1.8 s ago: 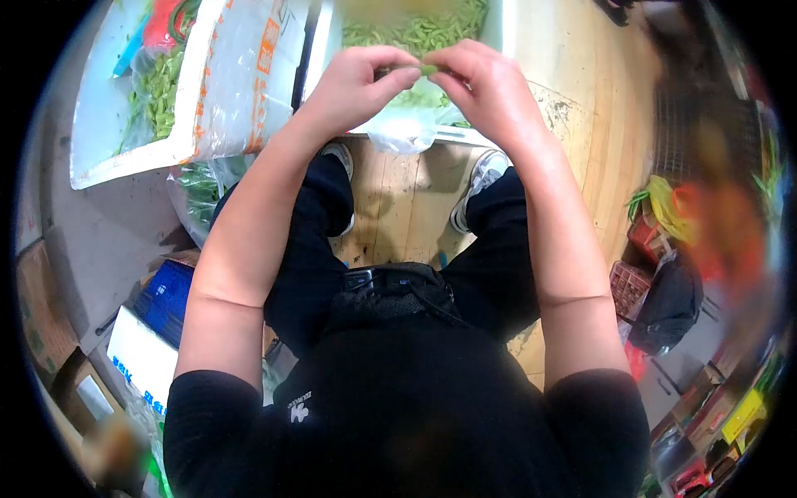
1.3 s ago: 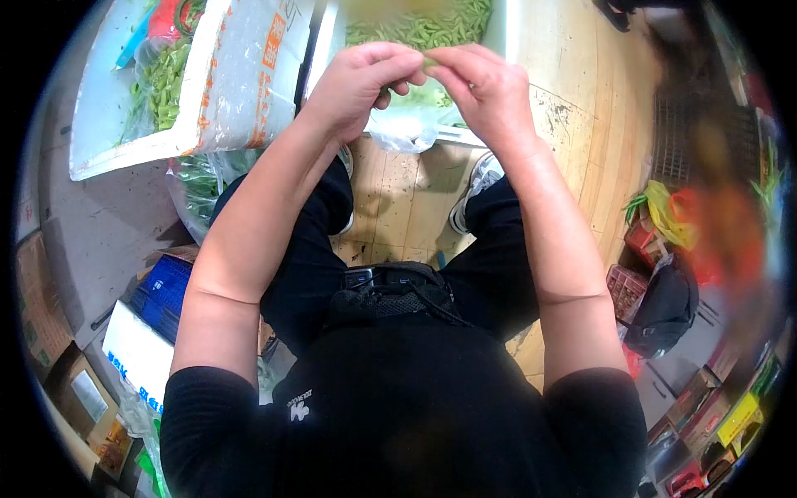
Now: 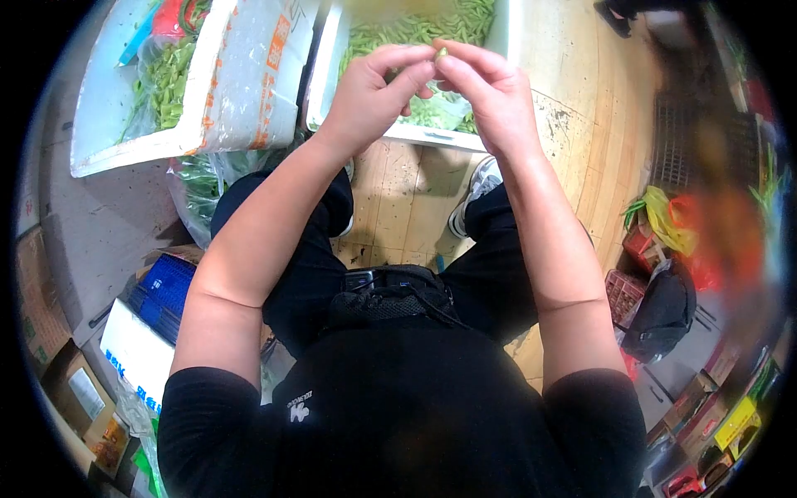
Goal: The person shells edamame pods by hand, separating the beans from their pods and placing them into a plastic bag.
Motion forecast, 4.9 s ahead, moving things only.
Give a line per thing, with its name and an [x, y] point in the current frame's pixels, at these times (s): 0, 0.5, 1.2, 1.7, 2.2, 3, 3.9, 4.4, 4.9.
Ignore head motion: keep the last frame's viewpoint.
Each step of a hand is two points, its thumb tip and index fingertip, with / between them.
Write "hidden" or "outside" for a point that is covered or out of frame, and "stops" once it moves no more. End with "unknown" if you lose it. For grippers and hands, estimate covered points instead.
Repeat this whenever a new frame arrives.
green edamame pod: [441, 55] [436, 61] [440, 67] [443, 65] [439, 69] [403, 69] [429, 63] [432, 63] [437, 61]
left hand: [433, 74]/[440, 52] [435, 80]/[439, 68] [437, 86]/[439, 82] [429, 72]/[432, 74] [427, 73]/[428, 77] [394, 48]/[417, 51] [431, 75]/[437, 59] [416, 63]/[423, 55] [436, 80]/[437, 65]
right hand: [445, 61]/[439, 45] [445, 66]/[431, 54] [457, 63]/[435, 56] [451, 75]/[444, 49] [443, 79]/[439, 62] [439, 67]/[431, 57] [448, 63]/[440, 59] [437, 70]/[437, 57] [439, 70]/[433, 57]

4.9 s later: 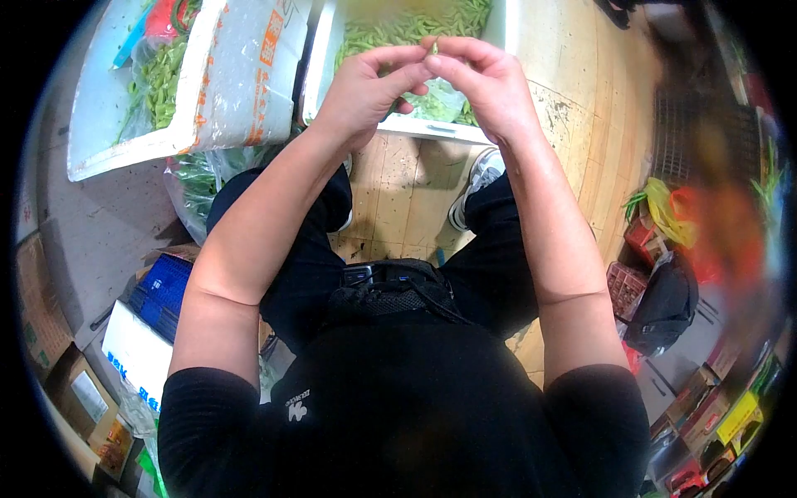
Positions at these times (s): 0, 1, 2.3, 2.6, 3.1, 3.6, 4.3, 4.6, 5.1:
green edamame pod: [432, 51] [428, 55] [430, 57] [421, 55] [429, 66] [435, 68] [425, 51] hidden hidden
handful of green edamame pods: [388, 100] [390, 112] [389, 104] [384, 103] [387, 109] [388, 105] [390, 101] [233, 32] [377, 63]
shelled edamame beans: hidden hidden hidden hidden hidden hidden [471, 55] [470, 56] [458, 66]
left hand: [431, 70]/[432, 56] [429, 73]/[429, 65] [417, 60]/[423, 59] [410, 55]/[415, 55] [419, 67]/[420, 63] [434, 77]/[433, 71] [417, 61]/[418, 61] [183, 1]/outside [346, 14]/[400, 20]
right hand: [433, 60]/[428, 47] [444, 51]/[426, 49] [447, 50]/[431, 36] [436, 60]/[434, 45] [435, 73]/[439, 59] [446, 74]/[452, 63] [479, 49]/[471, 41] [480, 46]/[469, 43] [473, 43]/[451, 38]

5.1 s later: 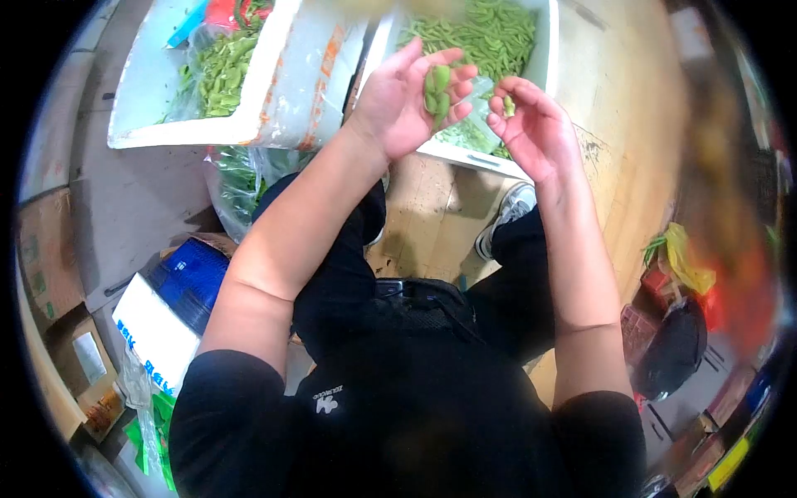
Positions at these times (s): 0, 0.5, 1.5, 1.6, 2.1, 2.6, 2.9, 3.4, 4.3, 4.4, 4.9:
handful of green edamame pods: [437, 93] [446, 92] [448, 99] [452, 102] [452, 110] [451, 120] [450, 118] hidden hidden hidden [455, 119]
green edamame pod: hidden [458, 107] [484, 97] [492, 104] [498, 115] [490, 102] [484, 97] [493, 107] [495, 103] [495, 101] [494, 110]
left hand: [414, 43]/[460, 55] [429, 51]/[467, 62] [483, 105]/[486, 97] [484, 113]/[489, 100] [485, 112]/[498, 111] [477, 88]/[497, 92] [472, 86]/[478, 94] [492, 125]/[491, 115] [492, 122]/[496, 114] [492, 124]/[495, 115] [487, 125]/[489, 115]
right hand: [523, 86]/[505, 80] [464, 126]/[476, 121] [500, 112]/[509, 116] [501, 117]/[510, 123] [507, 123]/[506, 143] [514, 104]/[503, 129] [494, 100]/[490, 100] [501, 103]/[492, 101] [503, 107]/[500, 104] [501, 108]/[499, 107] [500, 116]/[503, 115]

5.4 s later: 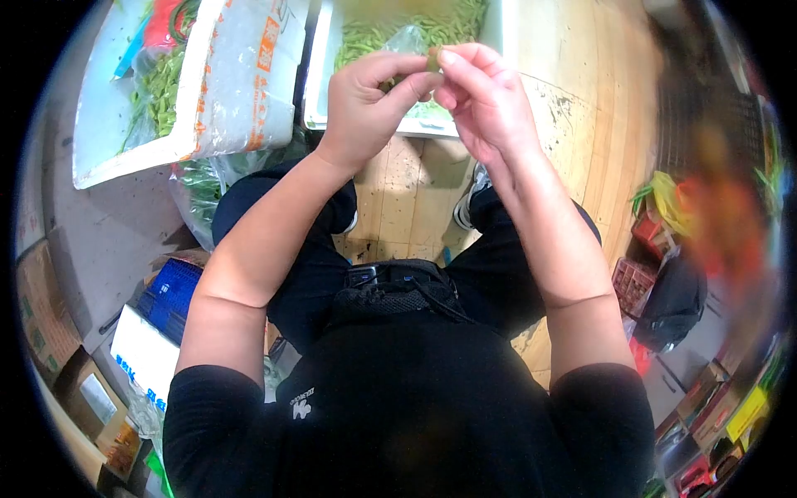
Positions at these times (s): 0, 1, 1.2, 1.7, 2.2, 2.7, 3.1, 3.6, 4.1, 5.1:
green edamame pod: [433, 60] [443, 54] [439, 61] [443, 68] [437, 60] [430, 70] [426, 79] [435, 68] [434, 78] [439, 75]
left hand: [425, 82]/[427, 66] [434, 71]/[446, 74] [437, 77]/[442, 71] [429, 76]/[442, 76] [430, 74]/[433, 62] [419, 71]/[427, 74] [417, 69]/[425, 75] [424, 81]/[429, 77] [422, 79]/[424, 73] [414, 75]/[416, 68]
right hand: [448, 55]/[439, 55] [459, 52]/[448, 53] [452, 57]/[447, 53] [459, 55]/[448, 61] [453, 54]/[446, 59] [437, 76]/[428, 54] [438, 75]/[433, 62] [438, 73]/[440, 59] [441, 71]/[436, 66] [450, 56]/[430, 46]

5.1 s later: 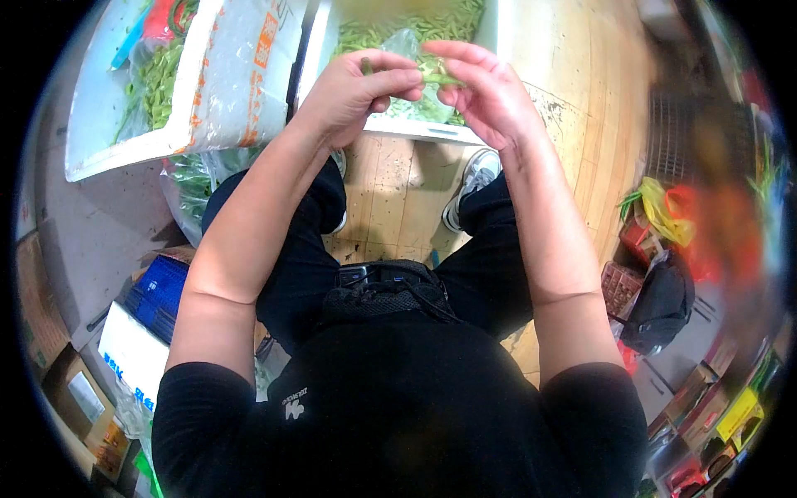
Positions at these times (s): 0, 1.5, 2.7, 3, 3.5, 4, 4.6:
handful of green edamame pods: hidden hidden [184, 57] [344, 61] [389, 90] hidden hidden
green edamame pod: [437, 77] [414, 66] hidden hidden hidden hidden hidden
green edamame pod: hidden hidden hidden [354, 52] [402, 69] [419, 59] [423, 62]
shelled edamame beans: hidden hidden [456, 73] [441, 85] hidden hidden hidden
left hand: [412, 76]/[414, 69] [411, 73]/[406, 67] [149, 28]/outside [331, 21]/[367, 15] [395, 42]/[418, 37] [412, 54]/[413, 46] [425, 74]/[429, 64]
right hand: [449, 59]/[429, 49] [421, 76]/[416, 63] [467, 57]/[459, 49] [442, 64]/[425, 52] [409, 76]/[406, 74] [426, 65]/[428, 59] [432, 59]/[422, 55]

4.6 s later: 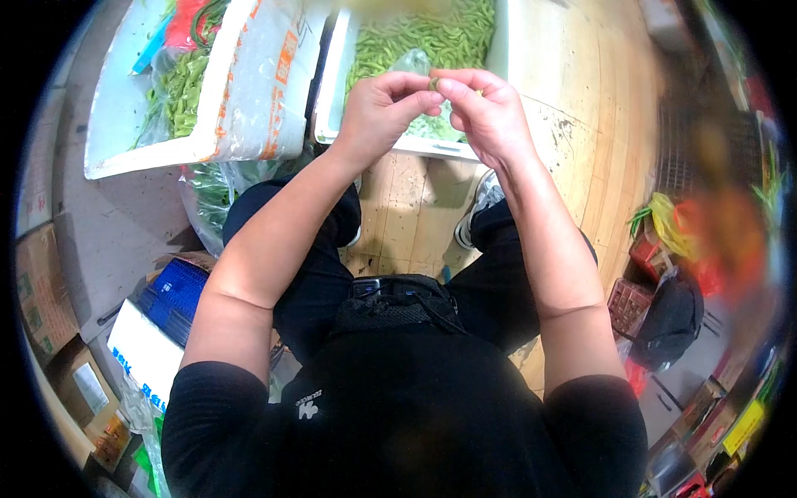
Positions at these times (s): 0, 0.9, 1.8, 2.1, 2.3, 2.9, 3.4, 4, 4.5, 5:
green edamame pod: hidden [193, 61] [429, 91] [441, 86] [449, 79] [445, 82] [436, 94] [441, 91] [441, 108] [439, 102]
left hand: [437, 97]/[441, 87] [134, 50]/[169, 28] [426, 81]/[431, 66] [432, 94]/[437, 80] [433, 87]/[437, 76] [441, 94]/[451, 89] [422, 79]/[432, 71] [439, 108]/[443, 96] [434, 126]/[435, 110] [431, 114]/[429, 105]
right hand: [444, 82]/[434, 78] [459, 77]/[439, 72] [428, 104]/[436, 99] [448, 93]/[448, 86] [453, 85]/[444, 78] [453, 84]/[446, 77] [451, 84]/[440, 83] [452, 83]/[446, 80] [443, 109]/[442, 107] [444, 101]/[442, 103]

